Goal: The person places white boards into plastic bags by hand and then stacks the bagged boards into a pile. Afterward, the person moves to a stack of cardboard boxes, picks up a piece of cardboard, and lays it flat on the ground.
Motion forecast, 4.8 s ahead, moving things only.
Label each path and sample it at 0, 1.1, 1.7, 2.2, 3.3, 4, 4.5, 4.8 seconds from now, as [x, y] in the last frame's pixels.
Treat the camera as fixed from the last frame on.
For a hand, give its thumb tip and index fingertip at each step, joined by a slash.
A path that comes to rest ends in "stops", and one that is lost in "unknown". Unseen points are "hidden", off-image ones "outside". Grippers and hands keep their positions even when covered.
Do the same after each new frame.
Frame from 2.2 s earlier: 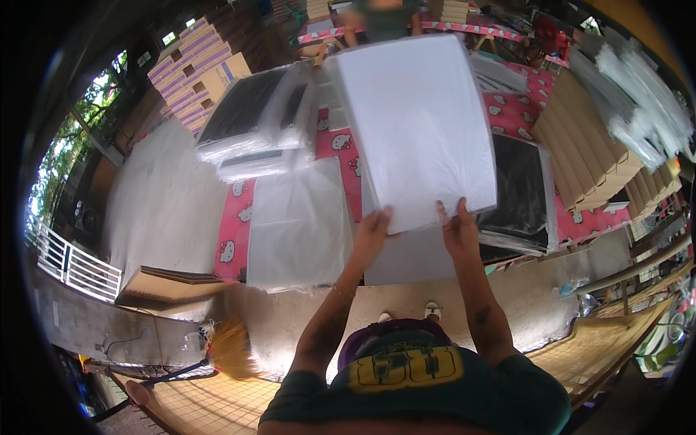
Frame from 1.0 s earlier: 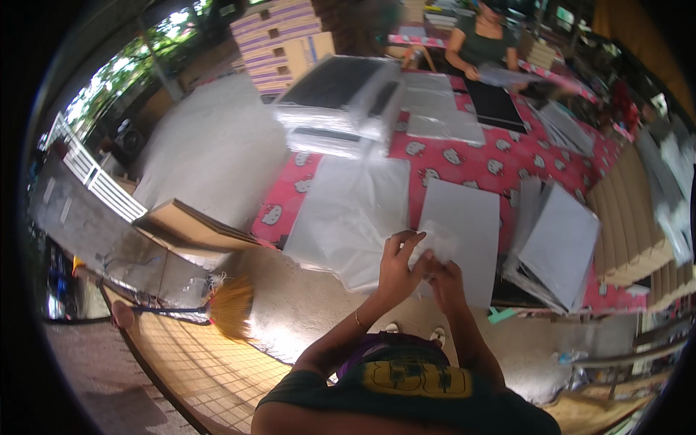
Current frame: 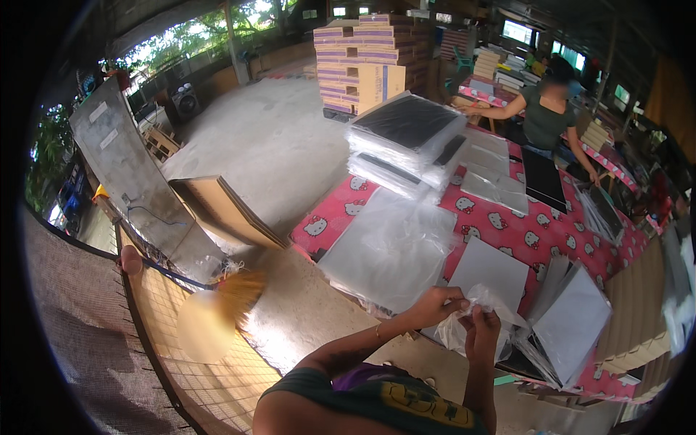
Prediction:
white and black board: [488, 281] [488, 281] [488, 281] [488, 281] [488, 281] [488, 281] [488, 281] [490, 305]
clear plastic bag: [478, 321] [467, 328] [466, 327] [458, 327] [465, 349] [446, 295] [455, 354] [467, 347]
left hand: [464, 305]/[462, 303] [446, 320]/[476, 296] [417, 307]/[415, 291] [425, 286]/[434, 295] [402, 332]/[413, 330] [425, 270]/[424, 247] [409, 337]/[413, 332] [410, 331]/[414, 326]
right hand: [478, 307]/[476, 302] [453, 352]/[450, 347] [503, 345]/[507, 346] [482, 354]/[478, 354] [511, 367]/[494, 351] [467, 345]/[471, 338] [481, 379]/[493, 365] [500, 374]/[505, 365]

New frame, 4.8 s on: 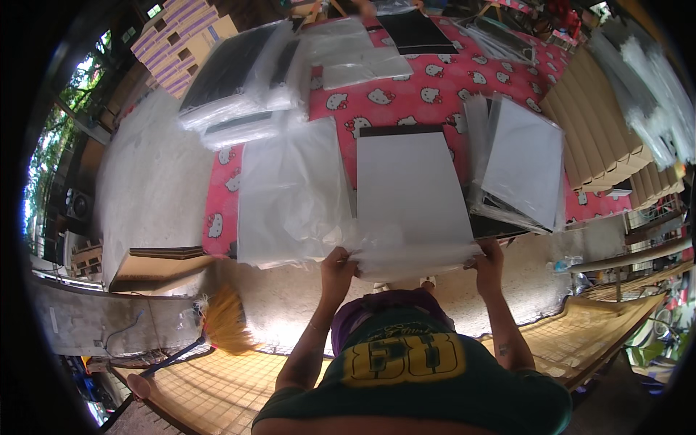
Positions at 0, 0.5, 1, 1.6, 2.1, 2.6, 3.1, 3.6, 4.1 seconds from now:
white and black board: [411, 198] [423, 131] [421, 107] [413, 79] [522, 140] [531, 163] stops
clear plastic bag: [413, 259] [422, 136] [420, 111] [410, 83] [520, 140] [530, 163] stops
clear plastic bag: [294, 196] [294, 196] [294, 196] [294, 196] [294, 196] [306, 186] [298, 193] [300, 194] [335, 222]
left hand: [355, 265]/[355, 258] [326, 141]/[333, 135] [342, 162]/[326, 149] [359, 147]/[361, 155] [362, 207]/[362, 204] [306, 220]/[298, 208] [315, 210]/[308, 205] [358, 226]/[357, 223] [385, 267]/[382, 264]
right hand: [476, 254]/[475, 241] [518, 148]/[505, 135] [473, 162]/[468, 160] [462, 159]/[460, 157] [550, 197]/[548, 192] [558, 220]/[564, 217] [385, 240]/[388, 218] [396, 209]/[389, 204] [396, 201]/[394, 195]

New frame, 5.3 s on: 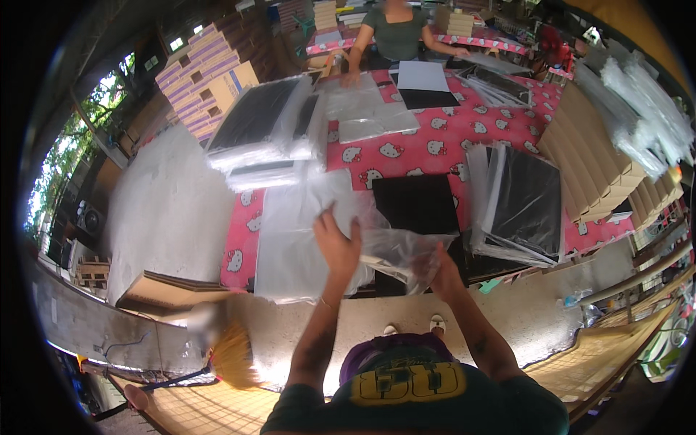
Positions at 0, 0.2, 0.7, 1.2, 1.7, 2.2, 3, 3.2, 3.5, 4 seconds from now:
white and black board: [416, 217] [416, 217] [416, 217] [416, 217] [416, 217] [416, 217] [416, 217] [447, 236] [442, 211] [402, 176]
clear plastic bag: [381, 245] [412, 256] [406, 270] [418, 249] [448, 272] [427, 296] [425, 307] [436, 292] [440, 219] [397, 182]
left hand: [354, 217]/[336, 207] [401, 254]/[396, 254] [363, 278]/[368, 273] [361, 258]/[354, 258] [408, 280]/[407, 275] [364, 264]/[375, 267] [375, 308]/[369, 294] [380, 304]/[377, 300] [327, 232]/[328, 205] [354, 238]/[358, 234]
right hand: [437, 246]/[419, 248] [415, 256]/[410, 256] [458, 265]/[451, 238] [458, 269]/[474, 262] [491, 241]/[480, 245] [468, 305]/[463, 305] [468, 302]/[469, 279] [486, 286]/[484, 272] [525, 198]/[509, 176] [463, 210]/[460, 208]

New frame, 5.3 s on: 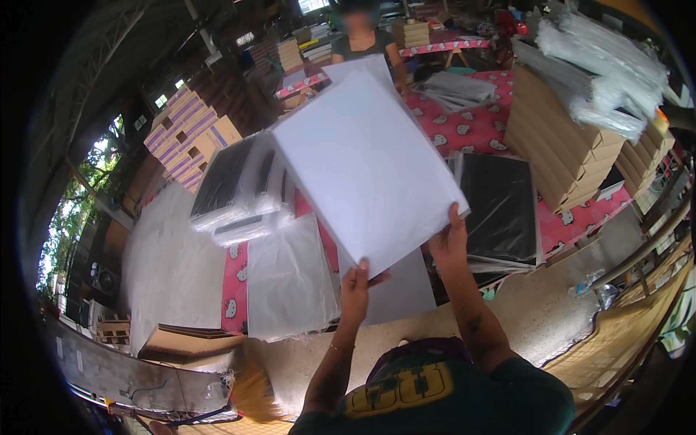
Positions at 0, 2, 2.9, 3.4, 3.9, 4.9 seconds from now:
white and black board: [368, 169] [484, 207] stops
clear plastic bag: [368, 171] [486, 207] stops
clear plastic bag: [291, 277] [281, 285] [292, 294] [301, 287] [281, 293] [270, 300]
left hand: [363, 260]/[377, 267] [312, 317]/[308, 314] [235, 304]/[238, 299] [302, 290]/[296, 278] [257, 274]/[258, 280] [320, 304]/[323, 301]
right hand: [456, 204]/[447, 194] [544, 208]/[545, 200] [398, 235]/[381, 239] [395, 261]/[387, 258] [412, 266]/[394, 263] [363, 281]/[357, 277]

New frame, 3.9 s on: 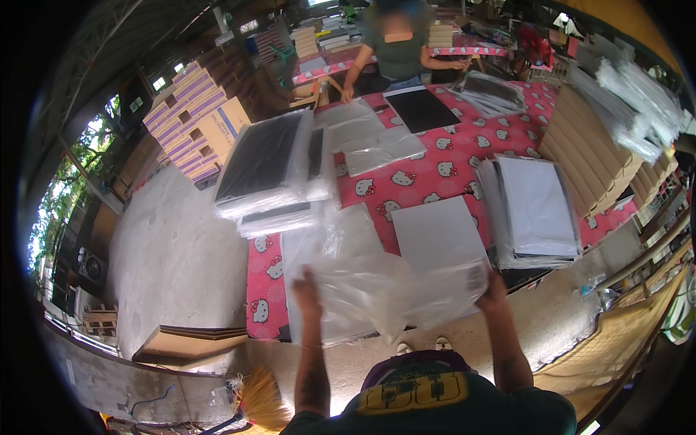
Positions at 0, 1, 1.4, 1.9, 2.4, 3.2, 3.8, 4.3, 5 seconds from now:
clear plastic bag: [391, 291] [424, 300] [440, 290] [516, 271] [426, 297] [458, 276] [493, 302] [482, 315] [471, 317]
left hand: [308, 270]/[305, 277] [409, 302]/[409, 299] [362, 276]/[367, 277] [363, 303]/[353, 285] [397, 279]/[399, 280] [412, 292]/[406, 280] [459, 308]/[463, 300] [439, 302]/[446, 295] [423, 317]/[430, 307]
right hand: [490, 261]/[475, 258] [461, 275]/[450, 272] [518, 264]/[512, 271] [513, 256]/[508, 249] [447, 289]/[448, 291] [500, 274]/[505, 269] [527, 292]/[524, 302] [512, 322]/[501, 319] [509, 320]/[494, 313]

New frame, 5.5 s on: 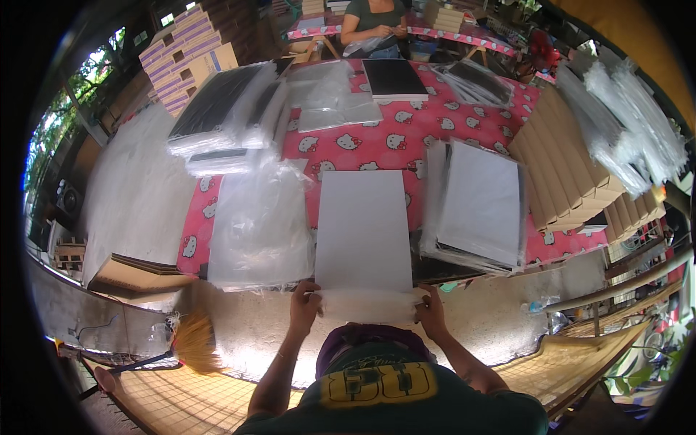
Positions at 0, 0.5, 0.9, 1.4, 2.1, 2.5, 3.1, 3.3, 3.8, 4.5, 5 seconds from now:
white and black board: [364, 231] [366, 237] [369, 282] [358, 192] [358, 212] [352, 201] [311, 135] [318, 131] [308, 144] [344, 145] [472, 175]
clear plastic bag: [368, 306] [369, 303] [369, 285] [358, 196] [358, 219] [352, 205] [314, 135] [323, 131] [312, 140] [351, 147] [473, 175]
left hand: [318, 297]/[322, 287] [318, 304]/[320, 293] [244, 275]/[261, 246] [294, 238]/[299, 228] [292, 219]/[254, 181] [314, 234]/[313, 224] [276, 213]/[280, 196] [280, 216]/[283, 198] [272, 213]/[273, 198] [315, 207]/[315, 196] [388, 257]/[391, 265]
right hand: [417, 306]/[417, 288] [424, 300]/[423, 286] [482, 280]/[467, 248] [424, 225]/[418, 223] [445, 217]/[435, 211] [413, 230]/[408, 229] [428, 205]/[428, 187] [423, 207]/[422, 197] [404, 227]/[410, 206] [444, 191]/[439, 180] [503, 230]/[506, 232]

